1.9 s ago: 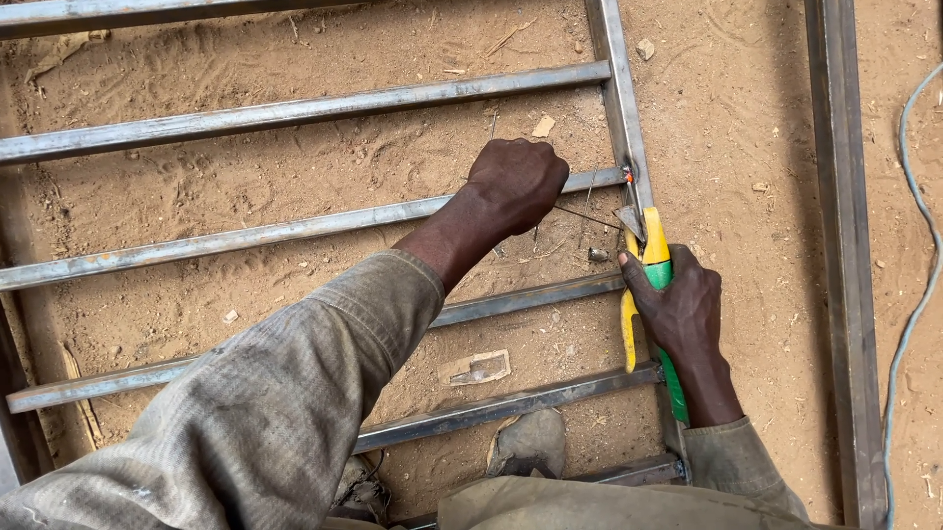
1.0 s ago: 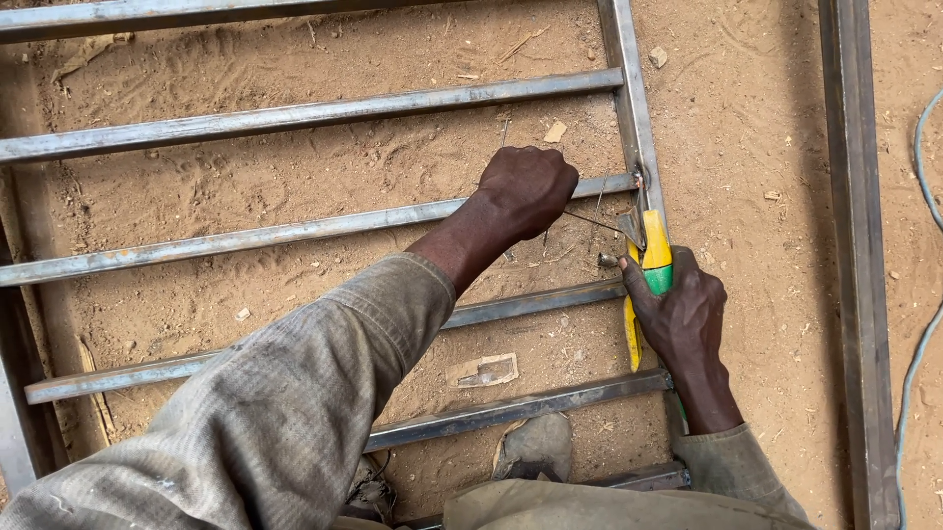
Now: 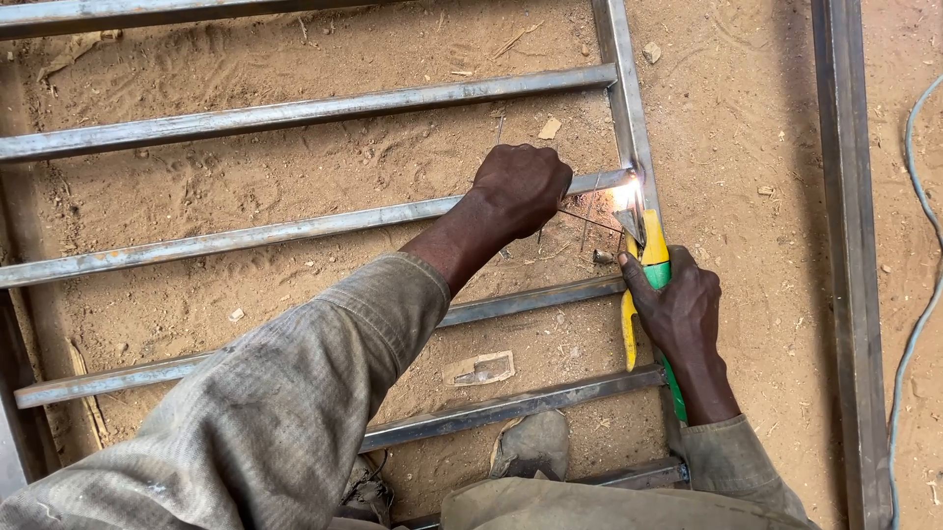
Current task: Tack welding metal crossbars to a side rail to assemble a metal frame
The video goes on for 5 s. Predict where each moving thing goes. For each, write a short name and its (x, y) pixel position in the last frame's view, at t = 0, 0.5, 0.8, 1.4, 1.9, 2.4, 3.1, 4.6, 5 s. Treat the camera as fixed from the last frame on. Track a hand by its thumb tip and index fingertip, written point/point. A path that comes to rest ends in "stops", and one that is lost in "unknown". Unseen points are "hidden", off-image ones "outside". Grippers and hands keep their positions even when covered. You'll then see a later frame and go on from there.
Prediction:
yellow and green electrode holder: (654, 274) (650, 272) (651, 264) (647, 257) (647, 257) (645, 260) (646, 267) (669, 278) (677, 290)
thin wire with cross pieces: (560, 209) (549, 208) (542, 194) (522, 171) (533, 169) (535, 167) (537, 165) (544, 71) outside
left hand: (543, 185)/(540, 200) (537, 172)/(536, 187) (532, 162)/(534, 168) (495, 146)/(516, 130) (510, 139)/(521, 133) (516, 130)/(522, 136) (519, 128)/(523, 132) (519, 66)/(519, 67) outside
right hand: (625, 257)/(660, 269) (620, 253)/(656, 263) (623, 245)/(658, 258) (618, 237)/(650, 249) (620, 243)/(660, 252) (617, 244)/(656, 255) (620, 251)/(658, 263) (629, 265)/(660, 261) (628, 295)/(676, 288)

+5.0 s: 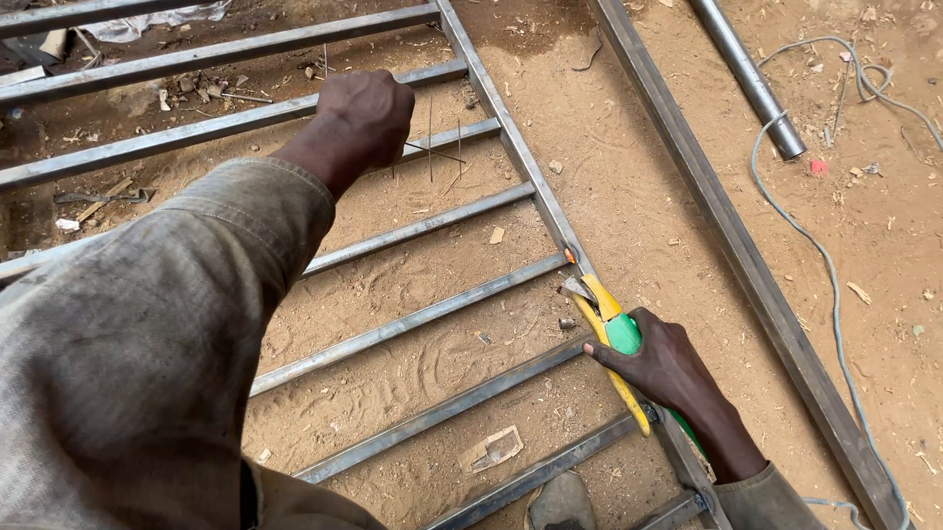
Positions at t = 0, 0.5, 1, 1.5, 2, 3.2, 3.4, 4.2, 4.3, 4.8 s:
yellow and green electrode holder: (622, 334) (641, 226) (581, 224) (562, 226) (554, 223) (552, 223) (544, 233) (551, 226) stops
thin wire with cross pieces: (410, 144) (455, 130) (428, 140) (407, 155) (397, 167) (395, 175) stops
left hand: (380, 117)/(376, 129) (426, 118)/(428, 124) (404, 139)/(412, 145) (377, 160)/(389, 158) (370, 167)/(380, 164) (370, 173)/(380, 170) (371, 172)/(381, 171) stops
right hand: (586, 348)/(623, 333) (611, 229)/(656, 232) (560, 241)/(598, 226) (541, 239)/(579, 229) (533, 236)/(572, 229) (533, 235)/(573, 229) (526, 248)/(564, 238) (531, 241)/(571, 231) stops

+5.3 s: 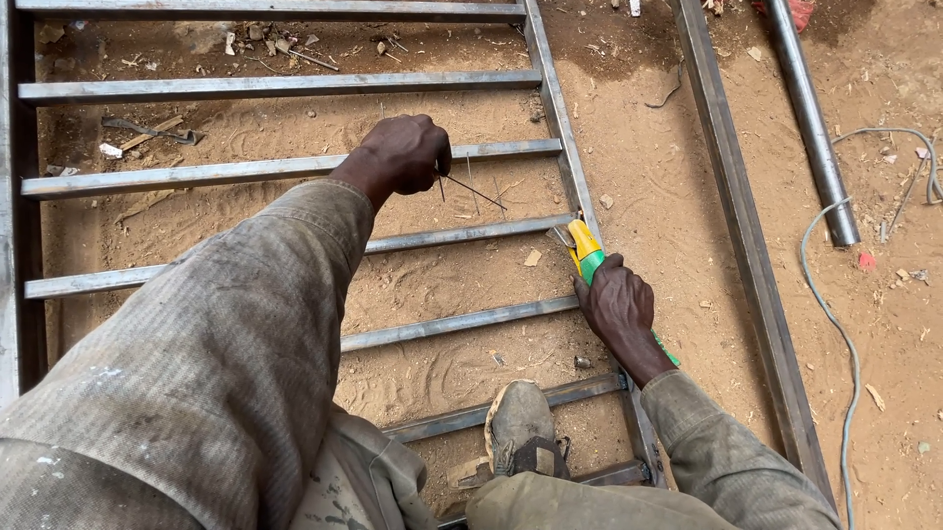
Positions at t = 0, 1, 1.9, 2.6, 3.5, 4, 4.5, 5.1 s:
thin wire with cross pieces: (454, 180) (451, 179) (451, 179) (453, 180) (454, 181) (462, 180) (499, 191) (527, 196)
left hand: (433, 171)/(444, 171) (430, 171)/(441, 172) (431, 173)/(441, 172) (422, 166)/(444, 169) (425, 166)/(445, 169) (435, 168)/(452, 164) (480, 188)/(482, 189) (505, 197)/(491, 202)

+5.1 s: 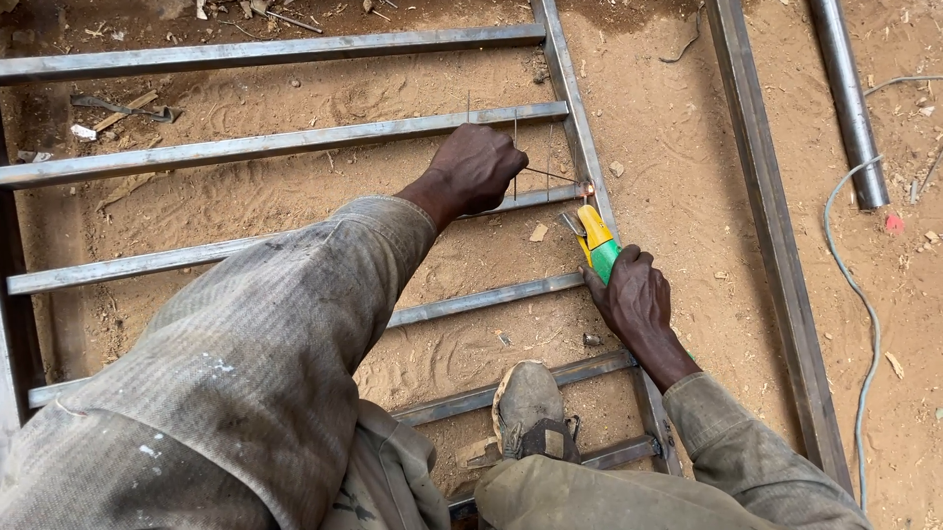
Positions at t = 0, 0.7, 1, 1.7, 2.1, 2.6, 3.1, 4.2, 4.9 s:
yellow and green electrode holder: (604, 259) (611, 260) (613, 255) (620, 252) (622, 257) (623, 258) (623, 253) (618, 264) (625, 260)
thin wire with cross pieces: (529, 169) (539, 183) (537, 183) (536, 185) (536, 187) (537, 185) (540, 185) stops
left hand: (506, 171)/(491, 177) (515, 192)/(509, 193) (510, 191)/(505, 193) (510, 194)/(501, 199) (518, 192)/(505, 197) (522, 190)/(507, 196) (522, 195)/(508, 199) stops
right hand: (579, 268)/(628, 264) (587, 265)/(635, 267) (591, 260)/(635, 261) (597, 253)/(638, 262) (599, 258)/(637, 260) (601, 263)/(637, 258) (598, 257)/(638, 257) (594, 262)/(634, 269) (601, 260)/(638, 268)

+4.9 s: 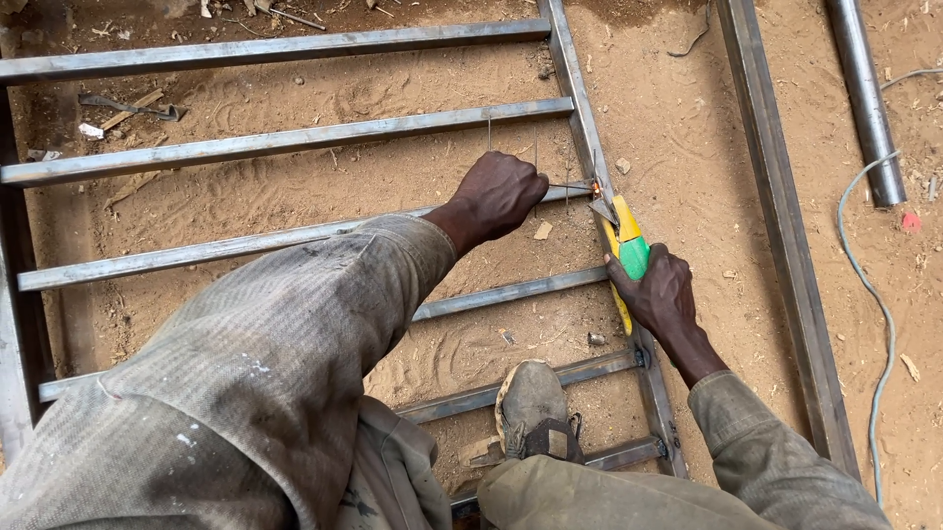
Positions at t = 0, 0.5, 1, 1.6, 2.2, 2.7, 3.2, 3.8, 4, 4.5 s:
yellow and green electrode holder: (632, 258) (630, 255) (632, 261) (624, 252) (620, 241) (622, 240) (621, 248) (626, 261) (623, 261) (619, 255)
thin wire with cross pieces: (551, 184) (550, 185) (542, 179) (537, 177) (535, 181) stops
left hand: (533, 193)/(518, 197) (541, 189)/(516, 197) (526, 187)/(506, 193) (512, 184)/(501, 188) (514, 185)/(497, 191) (515, 185)/(495, 193) (516, 188)/(496, 194) (506, 187)/(493, 193) stops
right hand: (608, 257)/(646, 266) (605, 257)/(645, 262) (609, 263)/(650, 261) (601, 253)/(642, 259) (597, 239)/(638, 253) (594, 240)/(635, 251) (590, 248)/(634, 262) (601, 258)/(641, 273) (597, 260)/(637, 272) (593, 254)/(635, 265)

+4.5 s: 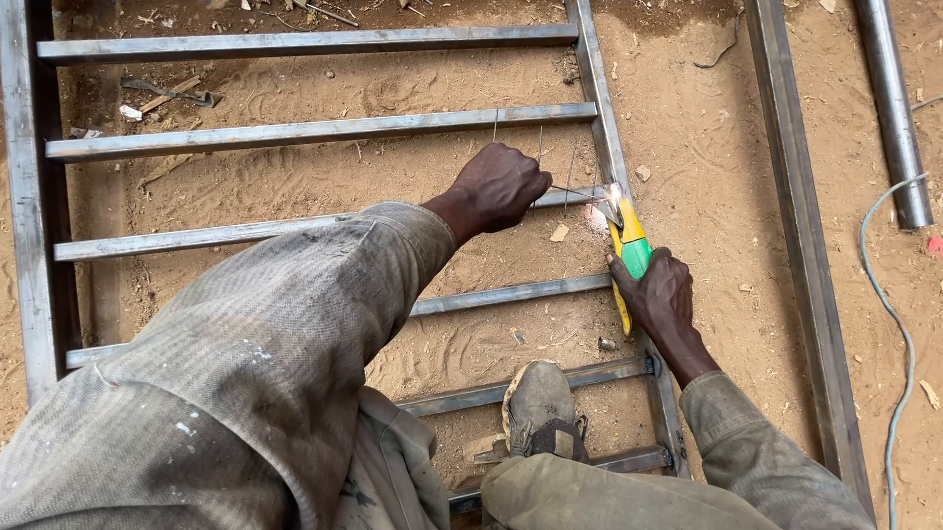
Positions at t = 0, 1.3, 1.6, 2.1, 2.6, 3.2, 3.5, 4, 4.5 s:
yellow and green electrode holder: (635, 259) (644, 243) (696, 236) (715, 221) (716, 189) (654, 110) (627, 129) (633, 124) (646, 124)
thin wire with cross pieces: (554, 185) (547, 166) (541, 142) (547, 87) (517, 99) (478, 83) (473, 93) (466, 99) (463, 102)
left hand: (527, 189)/(516, 193) (530, 175)/(517, 179) (519, 157)/(511, 159) (518, 115)/(519, 117) (493, 114)/(491, 122) (451, 115)/(458, 108) (445, 123)/(450, 117) (435, 124)/(442, 116) (427, 128)/(434, 120)
right hand: (609, 256)/(650, 271) (620, 242)/(658, 258) (672, 222)/(700, 249) (670, 205)/(712, 231) (659, 162)/(689, 190) (628, 121)/(663, 105) (602, 156)/(654, 132) (606, 138)/(656, 139) (617, 118)/(653, 144)

